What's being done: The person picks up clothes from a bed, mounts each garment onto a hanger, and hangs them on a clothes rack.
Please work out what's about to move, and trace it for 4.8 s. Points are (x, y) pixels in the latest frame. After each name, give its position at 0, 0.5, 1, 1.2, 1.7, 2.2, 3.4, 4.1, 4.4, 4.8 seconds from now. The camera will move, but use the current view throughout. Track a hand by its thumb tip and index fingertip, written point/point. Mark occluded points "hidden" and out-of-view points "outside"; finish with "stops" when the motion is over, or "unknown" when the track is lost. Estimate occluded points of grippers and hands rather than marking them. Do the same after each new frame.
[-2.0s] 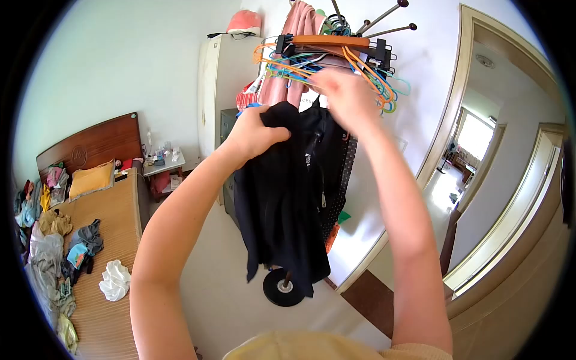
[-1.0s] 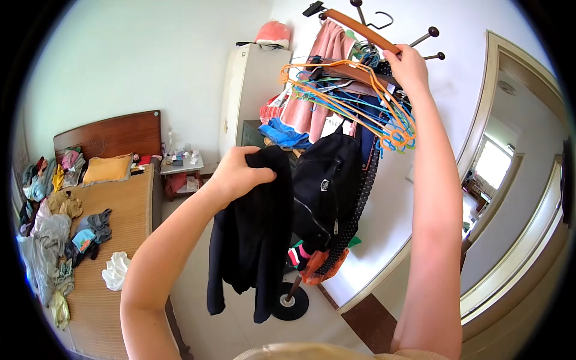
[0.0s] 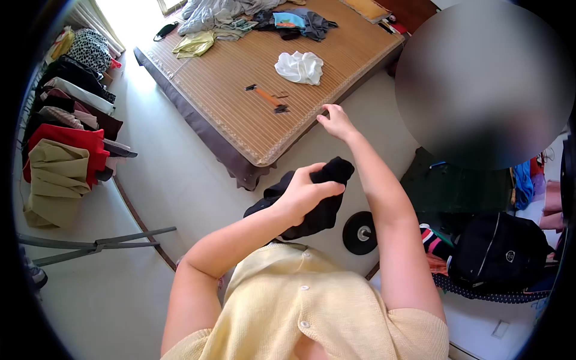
black long-sleeved top: (311, 209) (448, 229) (497, 289) (481, 298) (478, 284) (479, 273) (279, 60) (258, 76) (262, 81) (250, 91)
orange wire hanger: hidden hidden hidden hidden hidden hidden (392, 68) (316, 50) (289, 66) (260, 85)
left hand: (344, 187)/(339, 173) (478, 216)/(479, 194) (534, 271)/(536, 256) (523, 279)/(525, 264) (522, 267)/(526, 250) (523, 249)/(525, 228) (327, 9)/outside (245, 64)/(246, 57) (250, 84)/(257, 76) (243, 93)/(249, 85)
right hand: (318, 115)/(323, 106) (513, 188)/(514, 177) unknown

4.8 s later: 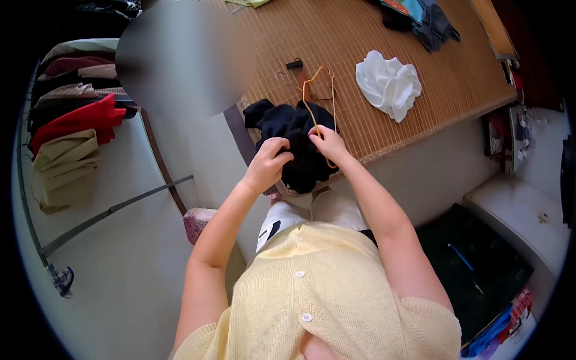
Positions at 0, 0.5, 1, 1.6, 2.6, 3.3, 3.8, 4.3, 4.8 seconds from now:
black long-sleeved top: (295, 142) (281, 143) (292, 143) (301, 139) (293, 152) (277, 143) (274, 150) (276, 158) (269, 155)
orange wire hanger: (321, 108) (318, 98) (312, 123) (370, 105) (315, 169) (319, 157) (336, 152) (357, 161) (350, 168)
left hand: (279, 162)/(290, 157) (253, 152)/(254, 148) (277, 130)/(275, 127) (258, 138)/(261, 121) (266, 136)/(275, 140) (234, 132)/(255, 127) (308, 163)/(310, 151) (325, 176)/(318, 164) (317, 168)/(311, 153)
right hand: (310, 135)/(312, 135) (307, 134)/(311, 132) (320, 174)/(321, 172) (350, 172)/(350, 171) (366, 206)/(347, 205) (352, 194)/(334, 193) (359, 174)/(352, 177) (374, 190)/(369, 194) (379, 199)/(377, 205)

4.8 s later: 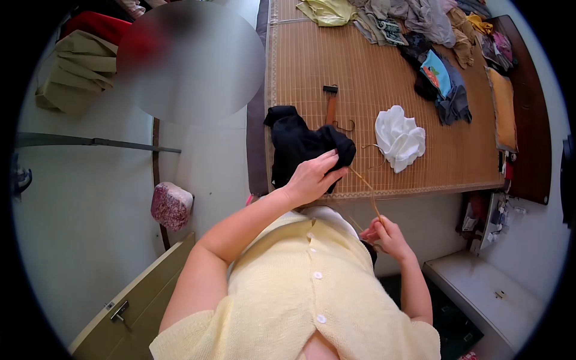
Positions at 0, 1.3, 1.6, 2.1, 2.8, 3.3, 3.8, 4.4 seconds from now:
black long-sleeved top: (306, 147) (311, 162) (309, 154) (325, 116) (328, 128) (340, 151) (319, 151) (307, 142)
orange wire hanger: (358, 189) (334, 156) (338, 124) (358, 86) (346, 98) (389, 158) (355, 148) (350, 143)
left hand: (344, 173)/(341, 159) (334, 134)/(311, 130) (319, 98)/(303, 111) (301, 36)/(295, 56) (333, 72)/(315, 87) (385, 127)/(365, 133) (340, 125)/(336, 121) (330, 156)/(329, 159)
right hand: (375, 222)/(371, 228) (365, 174)/(368, 172) (327, 172)/(326, 174) (385, 122)/(374, 110) (403, 131)/(407, 126) (361, 178)/(367, 159) (340, 157)/(337, 155) (334, 148)/(335, 151)

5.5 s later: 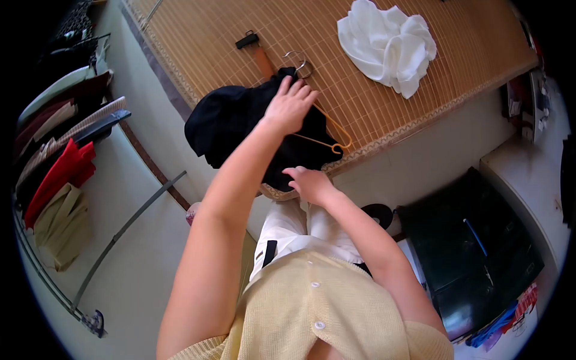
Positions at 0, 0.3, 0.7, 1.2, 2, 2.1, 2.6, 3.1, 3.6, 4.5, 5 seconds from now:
black long-sleeved top: (252, 126) (277, 142) (265, 149) (230, 180) (161, 334) (152, 344) outside outside (104, 319) (66, 287) (66, 286)
orange wire hanger: (311, 121) (302, 118) (262, 151) (212, 188) (123, 338) (121, 342) outside (98, 359) (96, 317) (75, 300) (74, 300)
left hand: (299, 109)/(314, 93) (287, 105)/(295, 97) (253, 141)/(245, 134) (198, 180)/(191, 173) (101, 331)/(99, 323) (103, 336)/(98, 329) unknown
right hand: (292, 182)/(289, 172) (320, 165)/(331, 157) (288, 186)/(308, 173) (321, 178)/(324, 165) outside unknown

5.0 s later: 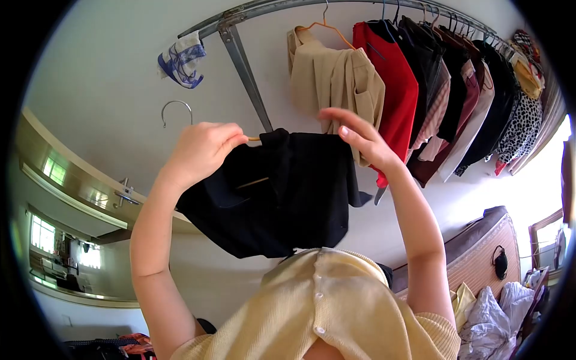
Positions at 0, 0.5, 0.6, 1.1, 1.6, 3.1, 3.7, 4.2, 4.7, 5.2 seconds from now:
black long-sleeved top: (284, 193) (301, 171) (299, 172) (315, 174) (320, 148) (346, 179) (335, 178) (306, 171) (315, 177) (352, 184)
orange wire hanger: (247, 159) (254, 155) (261, 150) (291, 130) (351, 85) (336, 141) (326, 145) (284, 134) (288, 141) (321, 128)
left hand: (244, 139)/(235, 142) (238, 140)/(231, 140) (246, 138)/(238, 137) (257, 124)/(257, 112) (209, 163)/(213, 152) (286, 142)/(282, 135) (278, 150)/(271, 148) (241, 144)/(236, 144) (243, 144)/(237, 141) (290, 116)/(287, 112)
right hand: (344, 123)/(328, 124) (343, 123)/(349, 119) (341, 132)/(343, 124) (319, 124)/(322, 115) (378, 103)/(379, 95) (384, 146)/(385, 139) (385, 126)/(387, 120) (379, 147)/(382, 125) (384, 142)/(380, 129) (357, 156)/(363, 142)

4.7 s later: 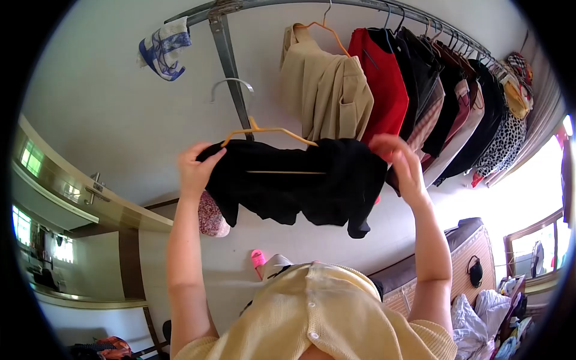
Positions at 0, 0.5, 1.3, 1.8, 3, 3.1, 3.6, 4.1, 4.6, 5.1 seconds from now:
black long-sleeved top: (292, 183) (332, 193) (369, 218) (378, 224) (379, 117) (379, 117) (375, 112) stops
orange wire hanger: (270, 147) (308, 137) (363, 130) (406, 140) (385, 47) (387, 48) (383, 52) hidden hidden hidden
beige garment on an orange hanger: (326, 88) (326, 88) (331, 86) (377, 97) (378, 50) (378, 50) (378, 50) (378, 50) hidden hidden
left hand: (222, 149)/(216, 146) (275, 121)/(272, 116) (345, 50)/(314, 33) (391, 50)/(390, 33) (264, 182)/(270, 181) (266, 178)/(272, 177) (268, 201)/(275, 202) (280, 259)/(286, 265) (209, 327)/(210, 331) (138, 341)/(137, 344)
right hand: (377, 161)/(374, 145) (352, 178)/(359, 162) (425, 229)/(429, 216) (446, 229)/(446, 218) (416, 73)/(419, 74) (415, 87)/(421, 83) (370, 231)/(374, 225) (283, 323)/(289, 323) (205, 326)/(213, 328) (141, 338)/(146, 341)

